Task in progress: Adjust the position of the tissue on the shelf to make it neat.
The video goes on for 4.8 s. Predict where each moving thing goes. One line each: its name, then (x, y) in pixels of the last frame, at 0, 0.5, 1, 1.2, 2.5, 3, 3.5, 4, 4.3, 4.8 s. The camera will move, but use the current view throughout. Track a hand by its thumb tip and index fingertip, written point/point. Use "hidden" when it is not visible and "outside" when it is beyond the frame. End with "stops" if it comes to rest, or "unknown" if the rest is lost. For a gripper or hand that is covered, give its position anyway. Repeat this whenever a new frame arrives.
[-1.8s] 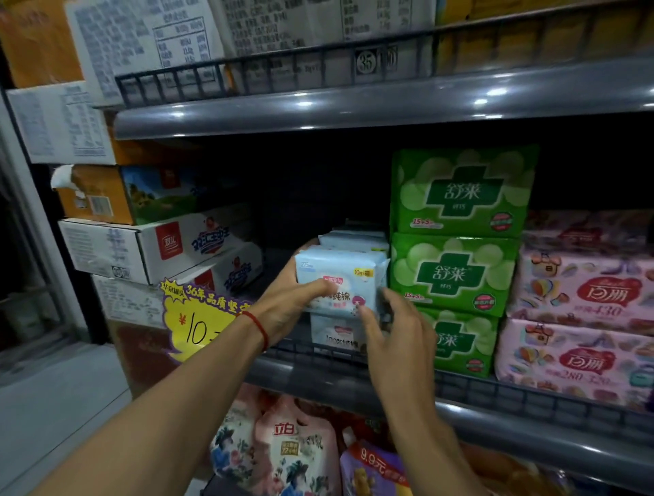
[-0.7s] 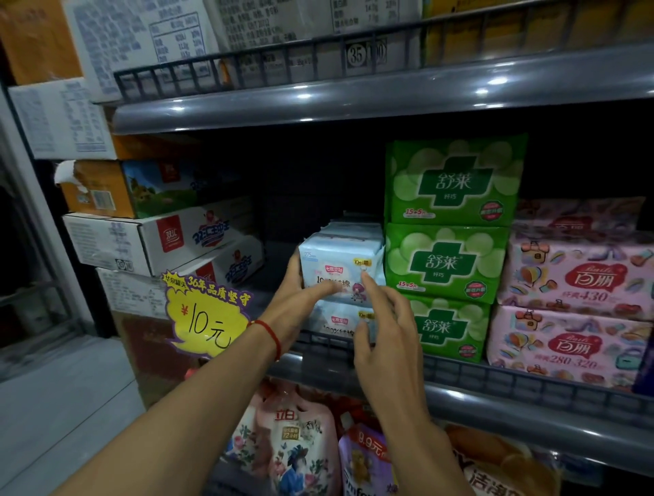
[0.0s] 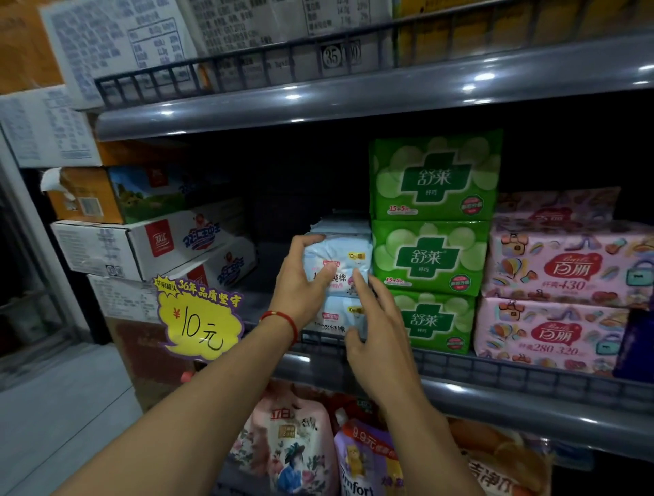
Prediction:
light blue tissue pack: (337, 264) (328, 264) (327, 273) stops
left hand: (336, 264)/(327, 241) (326, 274)/(288, 222) (232, 368)/(228, 328) outside outside outside outside outside outside outside
right hand: (353, 325)/(357, 266) (350, 326)/(347, 274) (301, 380)/(284, 375) outside outside outside outside outside outside outside

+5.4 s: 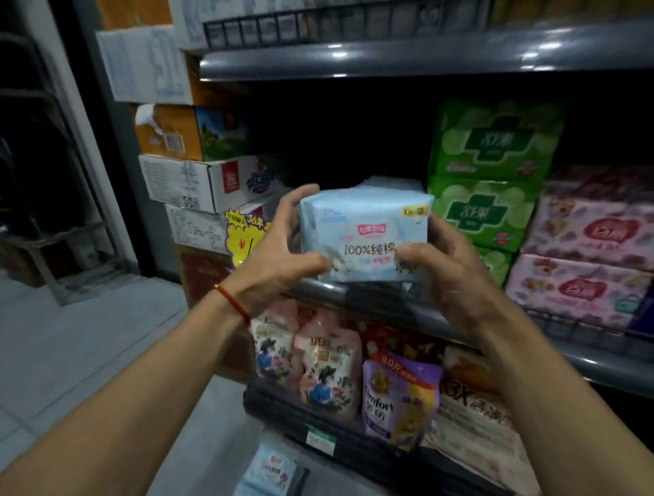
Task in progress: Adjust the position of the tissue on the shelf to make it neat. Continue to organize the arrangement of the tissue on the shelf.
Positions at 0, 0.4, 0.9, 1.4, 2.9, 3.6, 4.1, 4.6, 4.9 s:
light blue tissue pack: (368, 194) (397, 138) hidden hidden hidden hidden hidden hidden hidden
light blue tissue pack: (366, 236) (378, 172) (383, 160) (394, 161) hidden hidden (392, 160) (392, 160) hidden
light blue tissue pack: hidden hidden hidden hidden outside outside (253, 376) (359, 183) (387, 123)
light blue tissue pack: (272, 469) hidden hidden hidden (270, 459) (262, 472) (301, 384) (371, 226) (379, 165)
left hand: (330, 263)/(319, 194) (343, 183)/(362, 142) (384, 158)/(382, 154) (405, 159)/(385, 157) outside outside (264, 391)/(261, 360) (366, 241)/(356, 202) (369, 177)/(369, 134)
right hand: (397, 250)/(392, 218) (381, 189)/(405, 162) (396, 157)/(413, 171) (406, 250)/(411, 240) (281, 474)/(295, 450) (282, 488)/(286, 458) (321, 386)/(318, 362) (400, 228)/(408, 191) (397, 179)/(418, 134)

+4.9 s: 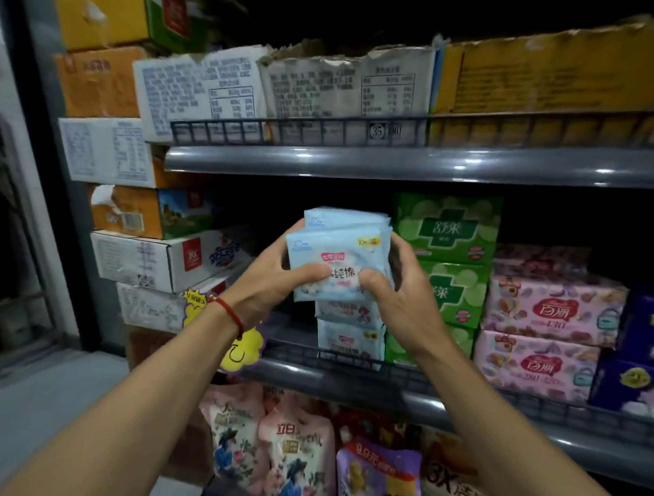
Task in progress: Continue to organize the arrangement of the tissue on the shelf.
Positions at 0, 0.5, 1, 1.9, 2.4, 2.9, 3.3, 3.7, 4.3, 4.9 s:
light blue tissue pack: (340, 263) (345, 250) (354, 249) (352, 249) stops
left hand: (331, 271)/(329, 228) (341, 253)/(335, 242) (346, 252)/(340, 236) (352, 262)/(341, 246) (351, 265)/(344, 249) (352, 264)/(339, 247) (349, 353)/(333, 333) outside outside unknown
right hand: (358, 275)/(375, 230) (361, 255)/(371, 242) (373, 279)/(389, 253) (366, 291)/(387, 261) (365, 309)/(389, 270) (369, 308)/(392, 266) (466, 419)/(463, 384) outside unknown

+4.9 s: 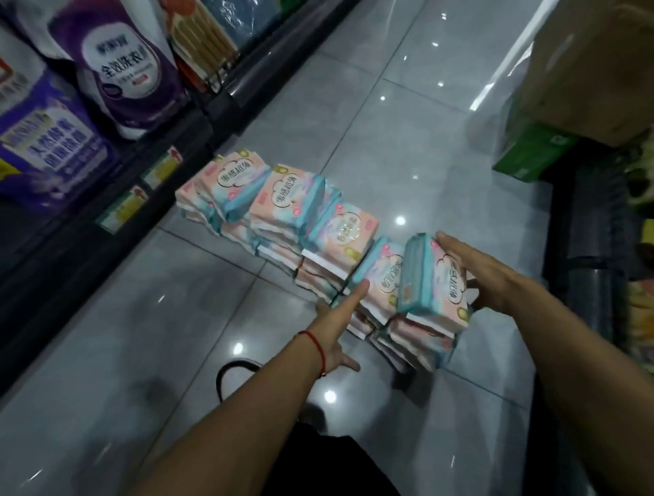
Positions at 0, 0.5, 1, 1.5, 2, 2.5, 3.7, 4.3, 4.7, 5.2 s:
pink and teal tissue pack: (434, 283) (399, 327) (210, 390) outside (48, 469) outside hidden hidden hidden hidden
pink and teal tissue pack: (421, 337) (391, 374) (228, 452) hidden hidden hidden hidden hidden hidden hidden
pink and teal tissue pack: (380, 278) (345, 293) (170, 360) (30, 448) (58, 442) (58, 442) (58, 442) hidden hidden hidden
pink and teal tissue pack: hidden (413, 383) (269, 430) outside outside outside stops
left hand: (370, 278)/(329, 296) (384, 297)/(375, 305) (177, 376)/(220, 367) outside/(27, 480) outside outside unknown
right hand: (429, 232)/(423, 258) (390, 283)/(392, 314) (152, 351)/(206, 374) outside/(28, 477) outside/(55, 423) unknown

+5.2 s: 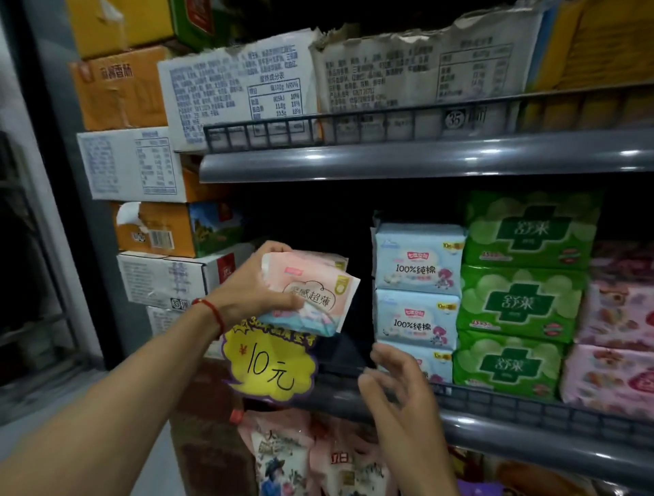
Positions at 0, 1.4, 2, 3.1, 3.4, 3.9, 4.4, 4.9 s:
pink and teal tissue pack: (309, 295) (345, 333) (338, 322) stops
pink and teal tissue pack: (319, 261) (356, 302) (343, 300) stops
pink and teal tissue pack: hidden hidden hidden outside outside outside outside (394, 440)
left hand: (297, 309)/(290, 264) (330, 353)/(348, 296) (301, 324)/(318, 301) outside outside outside outside (403, 491)/(417, 478)
right hand: (362, 375)/(371, 347) (377, 384)/(376, 365) (421, 405)/(417, 393) outside outside outside outside outside/(470, 486)

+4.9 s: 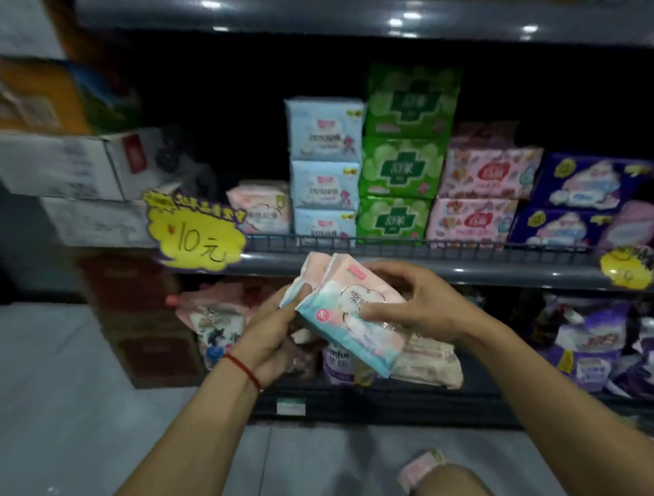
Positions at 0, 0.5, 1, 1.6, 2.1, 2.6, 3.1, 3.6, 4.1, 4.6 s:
pink and teal tissue pack: (310, 279) (210, 214) (235, 210) (259, 207) (252, 210) (244, 209) (243, 201) (238, 177) (248, 178) (253, 176)
pink and teal tissue pack: (355, 312) (231, 204) (256, 212) (282, 213) (275, 222) (266, 222) (249, 218) (235, 199) (232, 198) (244, 194)
yellow price sign: (196, 234) (196, 234) (196, 234) (193, 234) (160, 228) (146, 222) (135, 224) stops
left hand: (313, 287)/(323, 283) (217, 224)/(224, 215) (220, 213)/(234, 206) (213, 217)/(219, 213) (154, 190)/(163, 188) (195, 199)/(151, 187) (173, 196)/(126, 176) (211, 194)/(209, 182) (239, 217)/(223, 187) (248, 209)/(226, 184)
right hand: (361, 316)/(356, 273) (257, 219)/(294, 181) (280, 229)/(299, 214) (301, 236)/(321, 218) (286, 245)/(308, 226) (280, 245)/(302, 226) (263, 247)/(286, 224) (240, 221)/(266, 195) (258, 213)/(276, 172) (270, 227)/(278, 197)

